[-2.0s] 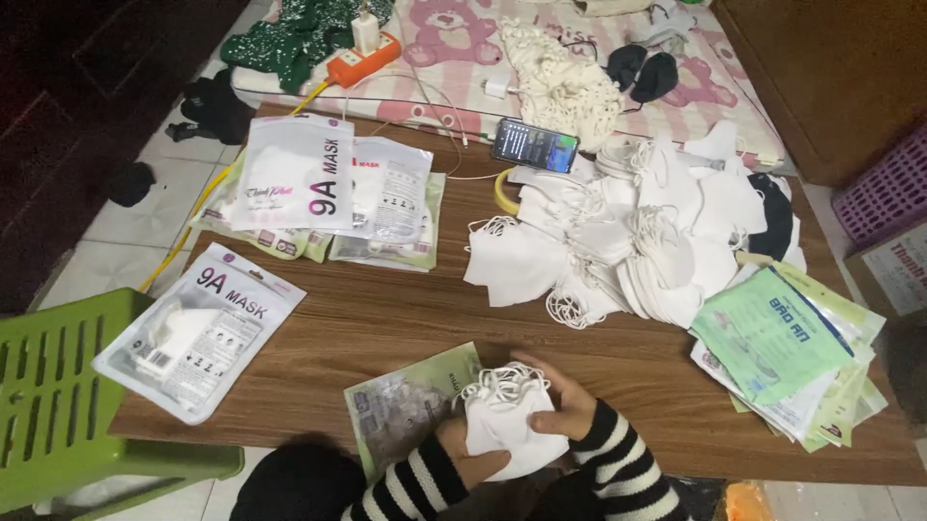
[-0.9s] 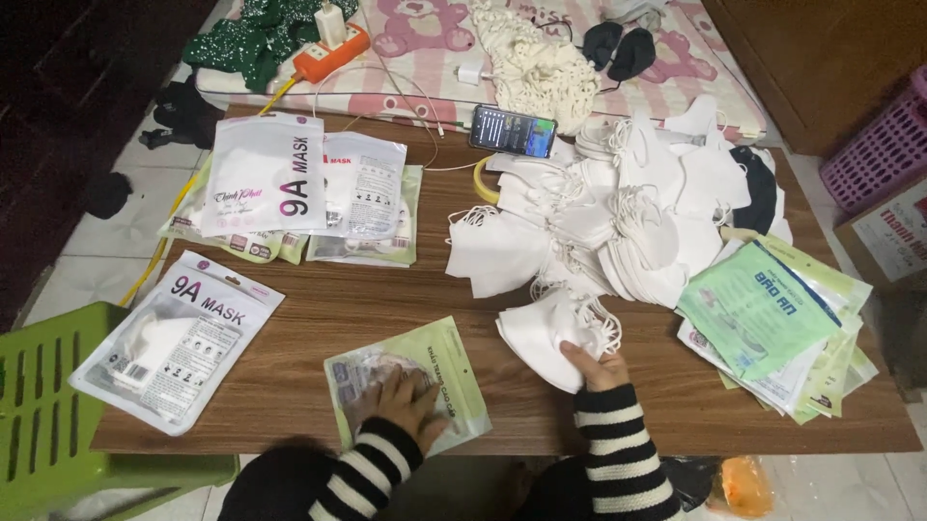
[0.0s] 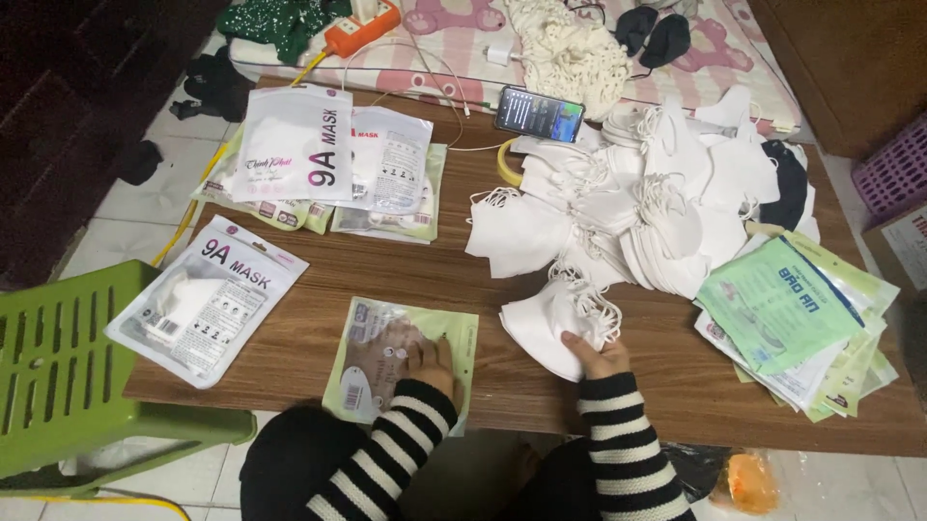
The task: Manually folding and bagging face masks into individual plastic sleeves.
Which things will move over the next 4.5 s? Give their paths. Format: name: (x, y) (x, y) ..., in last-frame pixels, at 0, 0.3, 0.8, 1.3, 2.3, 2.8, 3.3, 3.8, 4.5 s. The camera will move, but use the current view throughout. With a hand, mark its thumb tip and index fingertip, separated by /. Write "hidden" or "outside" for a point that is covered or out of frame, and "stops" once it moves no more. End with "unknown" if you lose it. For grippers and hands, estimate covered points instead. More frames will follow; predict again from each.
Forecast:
stack of white face masks: (556, 327) (470, 363) (469, 365) (459, 383) hidden hidden hidden hidden hidden
light green mask sleeve with clear window: (401, 363) (387, 360) (380, 356) (392, 359) (223, 331) (232, 298) (216, 281) (223, 278) (223, 278)
white 9A mask package: (207, 301) (207, 301) (207, 301) (207, 301) (182, 296) (163, 296) hidden hidden hidden
small bunch of white face masks: (517, 232) (517, 232) (517, 232) (517, 232) (517, 232) (517, 232) (517, 232) (506, 226) (510, 256)
left hand: (458, 380)/(440, 336) (444, 375)/(433, 352) (414, 344)/(415, 347) (434, 378)/(436, 375) (166, 362)/(150, 377) (191, 340)/(133, 345) (185, 303)/(90, 304) (370, 255)/(349, 228) (399, 270)/(388, 250)
right hand: (563, 331)/(577, 321) (470, 367)/(477, 350) (466, 372)/(478, 354) (450, 402)/(442, 391) (345, 343)/(351, 320) (395, 384)/(392, 368) (491, 329)/(495, 307) (512, 241)/(562, 232) (558, 262)/(553, 237)

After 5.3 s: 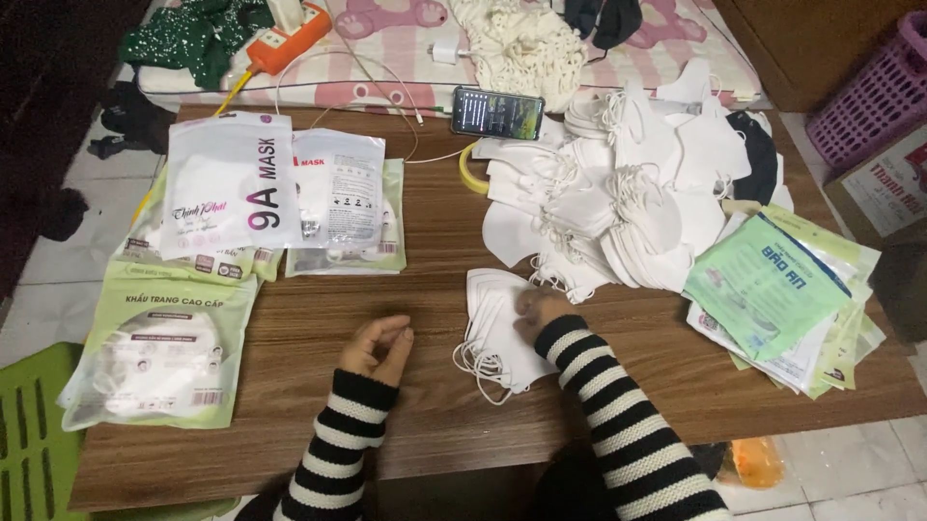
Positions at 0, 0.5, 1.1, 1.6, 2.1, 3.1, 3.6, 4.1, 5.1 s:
stack of folded white face masks: hidden hidden (423, 337) (421, 346) (410, 334) (454, 380) (451, 377) (453, 382) (413, 342)
left hand: (409, 331)/(407, 320) (413, 331)/(415, 318) (396, 334)/(400, 322) (392, 328)/(400, 316) (393, 327)/(399, 316) (423, 346)/(432, 339) (412, 335)/(423, 329) (430, 355)/(436, 345) (389, 334)/(389, 320)
right hand: (518, 323)/(520, 314) (510, 324)/(513, 316) (509, 310)/(516, 299) (514, 327)/(518, 309) (508, 310)/(510, 300) (462, 347)/(465, 334) (471, 347)/(470, 336) (459, 351)/(459, 342) (515, 324)/(510, 312)

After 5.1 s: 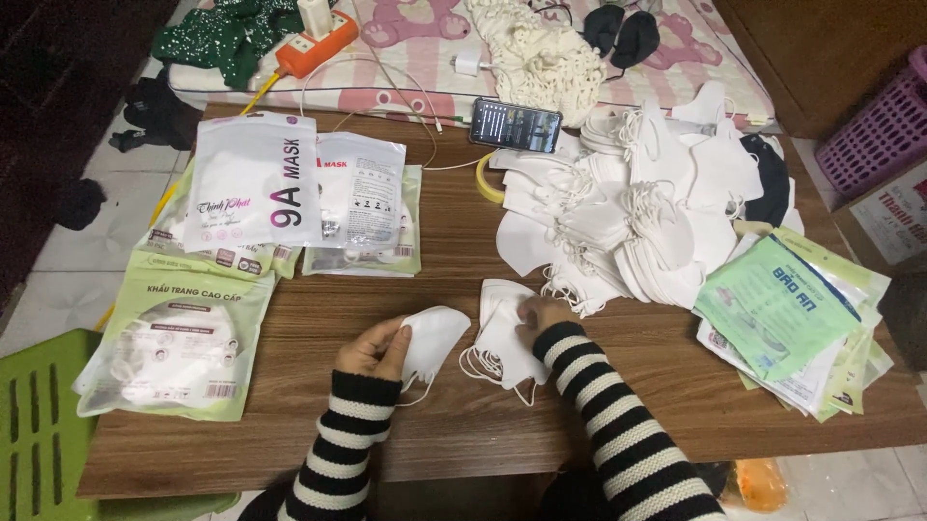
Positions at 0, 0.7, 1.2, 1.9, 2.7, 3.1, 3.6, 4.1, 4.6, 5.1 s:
stack of folded white face masks: (430, 344) (464, 382) (463, 379) (466, 378) (435, 341) (464, 362) (473, 376) (449, 355) stops
left hand: (407, 335)/(407, 321) (432, 352)/(436, 338) (442, 353)/(443, 338) (444, 371)/(460, 357) (425, 343)/(425, 324) (458, 354)/(449, 337) (457, 352)/(456, 347) (432, 346)/(433, 335) (426, 339)/(430, 337) (425, 334)/(430, 337)
right hand: (528, 331)/(523, 319) (473, 356)/(474, 349) (468, 352)/(471, 347) (473, 368)/(475, 351) (535, 327)/(537, 306) (480, 370)/(486, 349) (477, 353)/(482, 342) (517, 318)/(522, 297) (529, 325)/(533, 299) (528, 325)/(528, 300)

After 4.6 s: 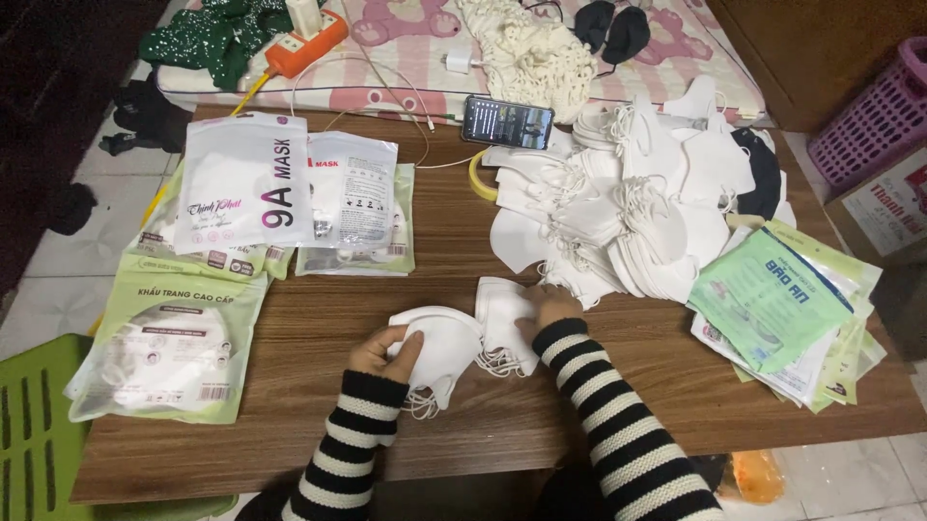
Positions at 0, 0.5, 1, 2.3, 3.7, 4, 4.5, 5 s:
stack of folded white face masks: (437, 352) (436, 350) (418, 335) (430, 344) (455, 376) (457, 379) (424, 343) (415, 339)
left hand: (417, 336)/(421, 334) (416, 331)/(421, 334) (408, 328)/(413, 326) (407, 328)/(415, 324) (430, 341)/(437, 341) (440, 350)/(443, 349) (408, 333)/(415, 326) (402, 329)/(408, 325)
right hand: (521, 322)/(525, 295) (520, 322)/(520, 297) (517, 329)/(520, 314) (506, 326)/(512, 295) (459, 354)/(460, 343) (456, 354)/(458, 346) (501, 326)/(512, 297) (506, 309)/(511, 299)

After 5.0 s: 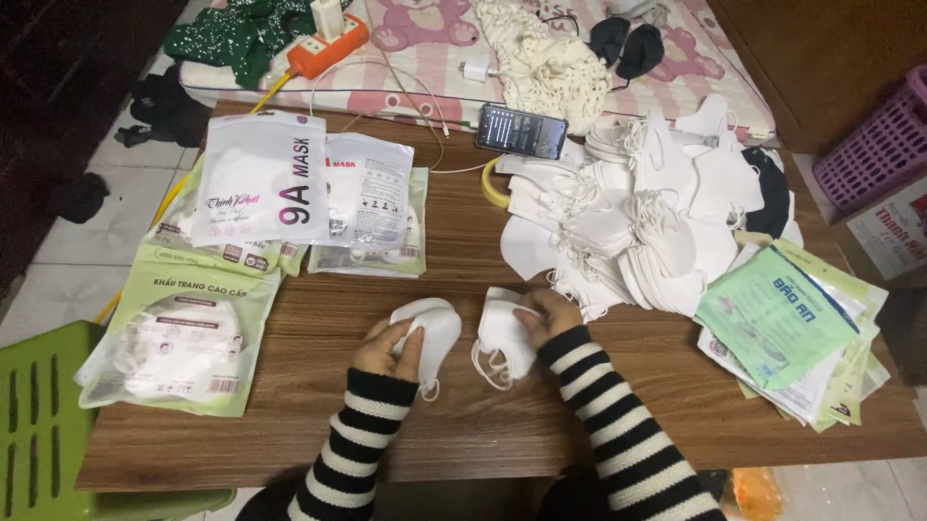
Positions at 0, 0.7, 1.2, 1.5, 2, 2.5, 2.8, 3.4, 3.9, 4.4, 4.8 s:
small bunch of white face masks: (503, 311) (503, 311) (503, 311) (503, 311) (503, 311) (519, 316) (542, 355) (584, 378) hidden hidden hidden
stack of folded white face masks: (429, 339) (463, 374) (458, 369) (451, 365) (447, 357) (441, 350) (437, 347) (447, 363) (447, 381) (431, 367) (423, 371)
left hand: (417, 328)/(422, 325) (435, 342)/(441, 339) (436, 339)/(442, 336) (436, 336)/(439, 333) (433, 339)/(431, 331) (413, 338)/(420, 304) (413, 341)/(423, 321) (434, 346)/(428, 334) (426, 362)/(419, 358) (403, 363)/(406, 361) (399, 366)/(395, 363)
right hand: (516, 313)/(521, 304) (488, 341)/(488, 327) (488, 330)/(489, 321) (490, 343)/(490, 330) (486, 328)/(489, 318) (520, 325)/(523, 304) (512, 332)/(522, 312) (498, 356)/(495, 344) (523, 282)/(518, 239) (545, 206)/(538, 168) (558, 203)/(550, 189)

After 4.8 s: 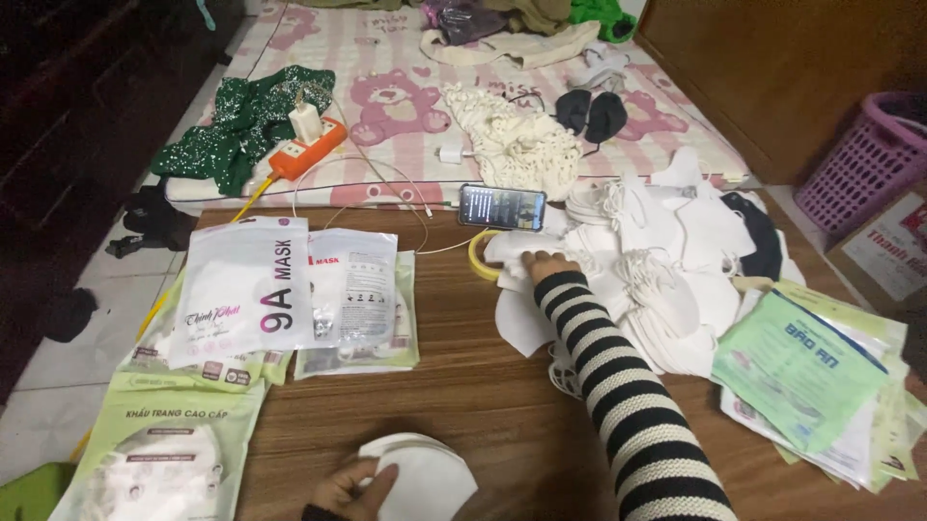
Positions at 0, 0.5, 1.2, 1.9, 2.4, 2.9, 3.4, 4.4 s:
stack of folded white face masks: (422, 478) (426, 518) (462, 486) outside (438, 512) (466, 492) (461, 499) outside
loose bunch of white face masks: (521, 255) (521, 255) (518, 253) (544, 424) stops
left hand: (393, 475)/(390, 472) (397, 498)/(387, 494) (429, 481)/(425, 488) (420, 494)/(408, 489) (395, 491)/(393, 490) (432, 462)/(430, 461) (417, 449)/(428, 444) (462, 487)/(453, 476)
right hand: (542, 273)/(532, 259) (548, 346)/(528, 307) (513, 267)/(511, 259) (640, 417)/(662, 366) outside outside (555, 437)/(540, 403) (507, 479)/(506, 463)

